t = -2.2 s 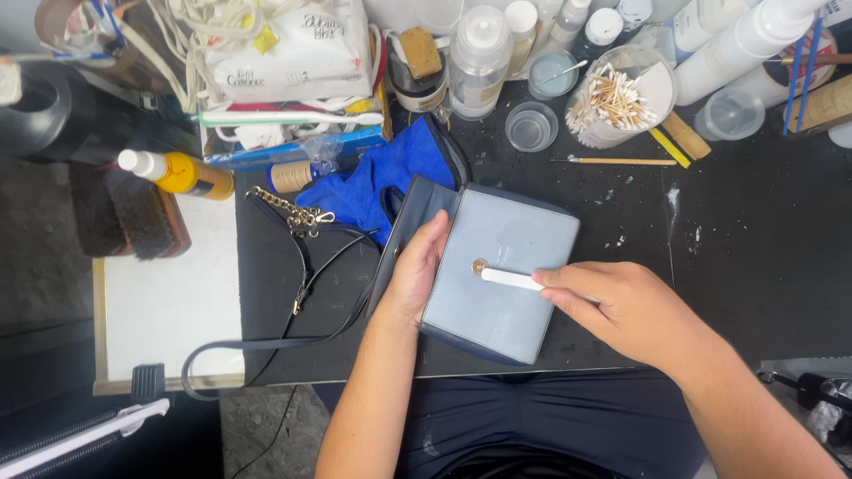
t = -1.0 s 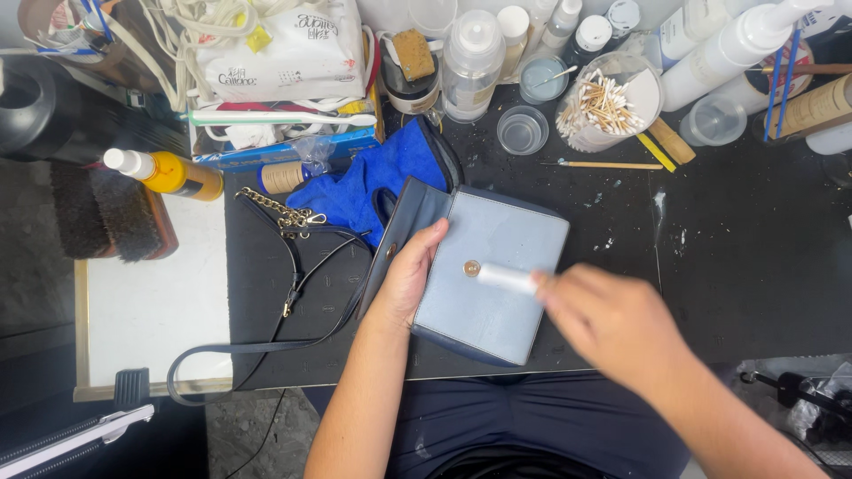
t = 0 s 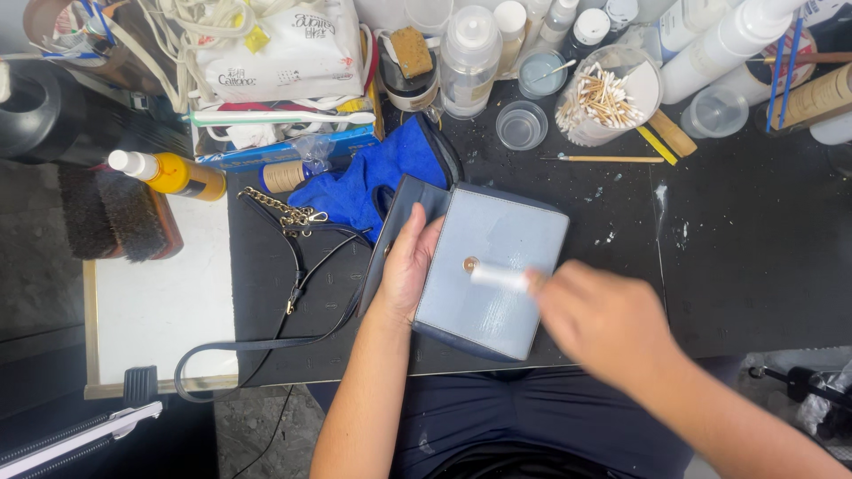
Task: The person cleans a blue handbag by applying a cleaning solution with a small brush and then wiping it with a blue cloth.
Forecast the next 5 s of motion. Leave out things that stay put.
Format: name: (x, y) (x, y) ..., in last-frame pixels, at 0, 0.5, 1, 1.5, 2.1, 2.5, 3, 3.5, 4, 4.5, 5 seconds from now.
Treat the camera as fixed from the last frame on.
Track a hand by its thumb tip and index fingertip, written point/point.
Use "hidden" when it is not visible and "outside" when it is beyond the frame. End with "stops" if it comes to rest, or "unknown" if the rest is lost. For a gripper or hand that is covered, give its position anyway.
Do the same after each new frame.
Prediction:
small white-handled brush: (524, 281) (511, 214) (486, 243) (502, 211) (561, 124) (544, 127) (550, 125) (484, 262) (511, 254) (519, 224) (491, 256)
left hand: (412, 209)/(476, 214) (399, 206)/(476, 213) (397, 199)/(478, 209) (403, 202)/(483, 214) (403, 201)/(485, 210) (404, 202)/(484, 210) (403, 201)/(484, 209) (401, 202)/(482, 210) (403, 202)/(482, 210) (403, 202)/(484, 209) (394, 202)/(483, 208)
right hand: (539, 302)/(533, 285) (520, 240)/(512, 223) (506, 247)/(497, 229) (511, 228)/(506, 212) (566, 139)/(570, 125) (551, 140)/(555, 126) (554, 139)/(560, 122) (499, 277)/(488, 257) (524, 271)/(515, 249) (527, 241)/(523, 221) (500, 271)/(493, 252)

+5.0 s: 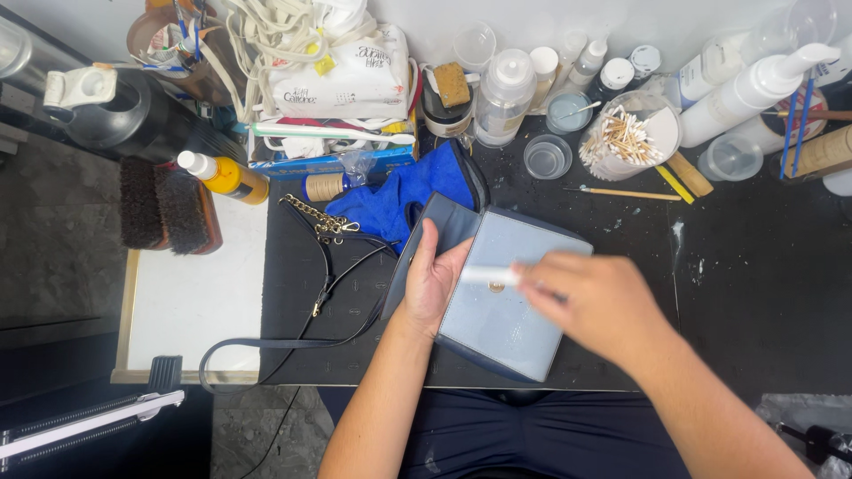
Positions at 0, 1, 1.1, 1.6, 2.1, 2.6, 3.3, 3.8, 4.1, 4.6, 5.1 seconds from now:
small white-handled brush: (514, 277) (506, 241) (493, 263) (491, 264) (487, 293) (573, 149) (572, 162) (578, 159) (530, 260) (488, 300) (478, 298)
left hand: (424, 222)/(505, 234) (410, 225)/(500, 233) (408, 225)/(500, 231) (407, 226)/(498, 233) (407, 228)/(501, 236) (408, 229)/(499, 233) stops
right hand: (522, 292)/(516, 273) (530, 247)/(501, 240) (507, 268)/(486, 264) (514, 263)/(483, 266) (509, 297)/(481, 293) (580, 164)/(579, 144) (575, 174)/(576, 158) (588, 171)/(591, 160) (548, 273)/(541, 245) (499, 312)/(491, 294) (493, 306)/(485, 292)

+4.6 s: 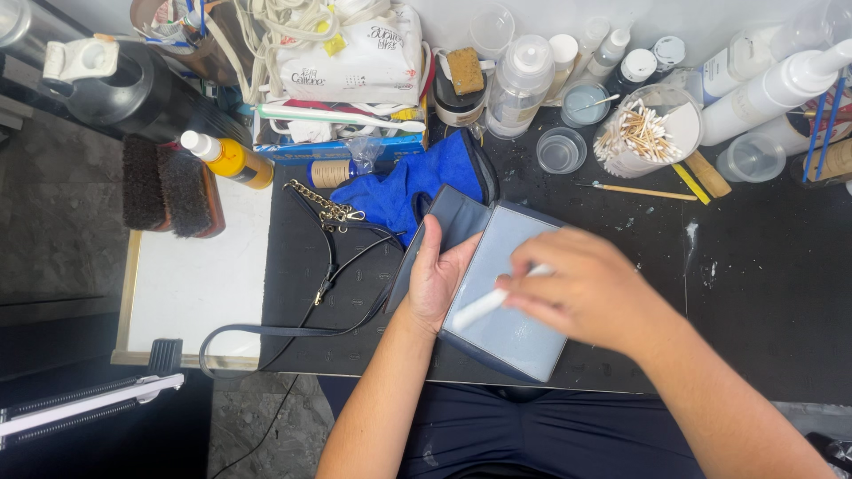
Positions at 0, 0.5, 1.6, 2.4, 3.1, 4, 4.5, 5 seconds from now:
small white-handled brush: (501, 295) (491, 293) (510, 283) (555, 318) (611, 206) (595, 170) (582, 355) (608, 330)
left hand: (421, 219)/(515, 230) (424, 220)/(515, 230) (424, 221)/(514, 231) (427, 222)/(510, 228) (438, 221)/(512, 229) stops
right hand: (512, 309)/(504, 290) (506, 302)/(498, 287) (521, 296)/(513, 277) (571, 324)/(570, 306) (613, 222)/(620, 203) (595, 180)/(603, 166) (600, 356)/(598, 340) (612, 341)/(614, 325)

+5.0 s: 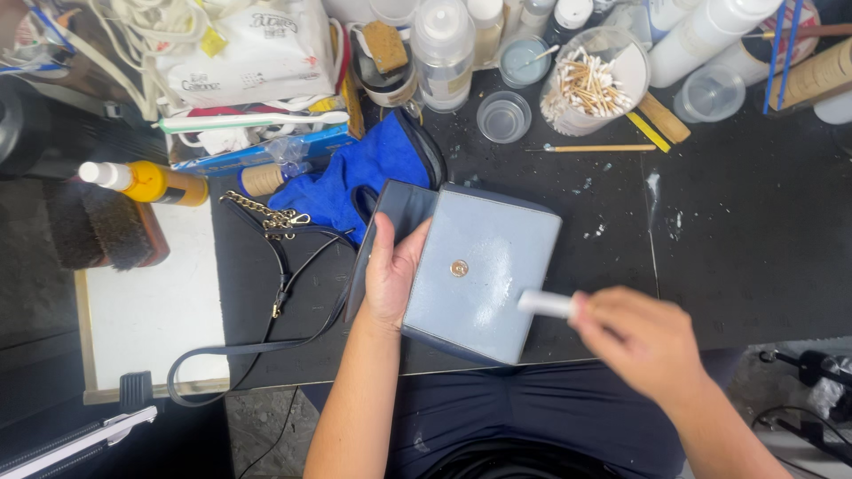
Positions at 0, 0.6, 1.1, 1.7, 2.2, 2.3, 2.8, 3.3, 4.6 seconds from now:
small white-handled brush: (570, 307) (557, 323) (548, 338) (530, 351) (518, 340) (544, 298) (551, 290) (554, 302) (543, 318)
left hand: (375, 217)/(459, 213) (373, 220)/(457, 213) (371, 219)/(456, 213) (374, 217)/(458, 212) (379, 219)/(458, 214) (379, 219)/(461, 215) (381, 218)/(461, 213) (428, 221)/(453, 216) (419, 221)/(460, 216)
right hand: (575, 318)/(575, 301) (560, 326)/(560, 308) (554, 337)/(549, 318) (544, 367)/(532, 345) (525, 355)/(519, 337) (553, 315)/(551, 300) (559, 306)/(563, 298) (565, 320)/(565, 301) (548, 335)/(548, 317)

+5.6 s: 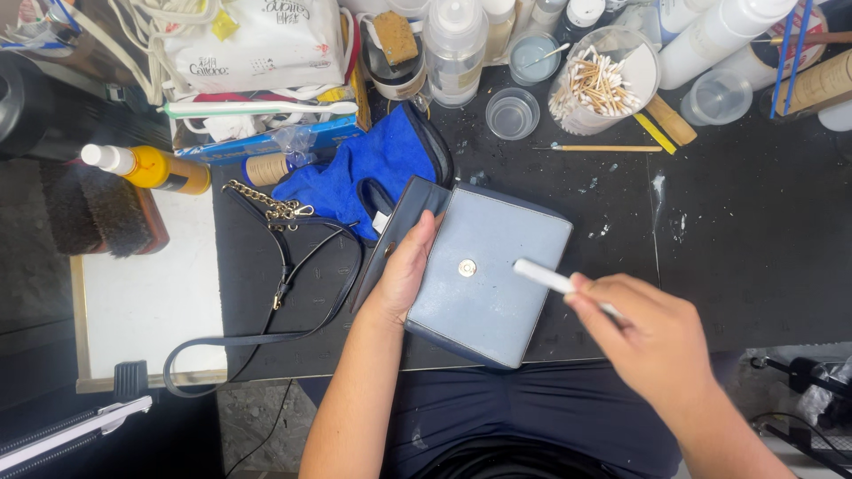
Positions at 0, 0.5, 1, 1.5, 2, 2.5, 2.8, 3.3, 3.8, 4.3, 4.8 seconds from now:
small white-handled brush: (567, 286) (540, 320) (541, 323) (545, 319) (565, 306) (548, 320) (550, 322) (546, 345) (541, 339) (551, 316) (572, 286)
right hand: (575, 299)/(577, 282) (547, 336)/(549, 326) (548, 340)/(548, 321) (548, 337)/(549, 323) (574, 322)/(576, 309) (557, 336)/(560, 326) (560, 337)/(561, 320) (551, 358)/(557, 355) (547, 354)/(549, 338) (553, 328)/(561, 325) (580, 301)/(582, 284)

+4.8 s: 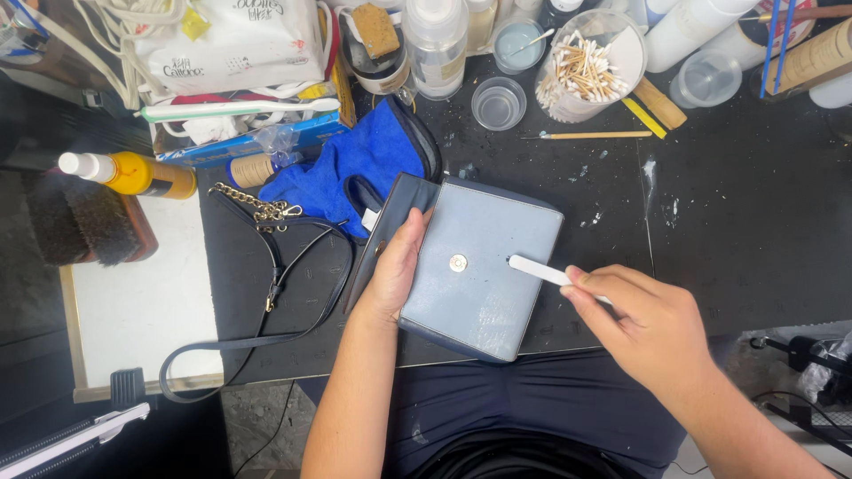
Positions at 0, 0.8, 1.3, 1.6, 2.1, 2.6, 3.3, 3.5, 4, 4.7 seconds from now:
small white-handled brush: (563, 278) (568, 270) (547, 301) (548, 301) (549, 290) (589, 240) (560, 263) (553, 266) (583, 233) (542, 302)
left hand: (413, 212)/(456, 207) (424, 219)/(451, 206) (429, 221)/(451, 205) (425, 224)/(448, 203) (426, 222)/(449, 206) (428, 221)/(449, 204) (427, 222)/(452, 204) (422, 223)/(446, 204) (423, 224)/(452, 205) (434, 223)/(458, 205)
right hand: (571, 293)/(573, 276) (573, 279)/(574, 282) (554, 317)/(555, 303) (554, 317)/(555, 303) (558, 304)/(556, 288) (589, 250)/(589, 240) (564, 278)/(567, 263) (560, 281)/(560, 263) (582, 243)/(589, 229) (548, 316)/(548, 299)

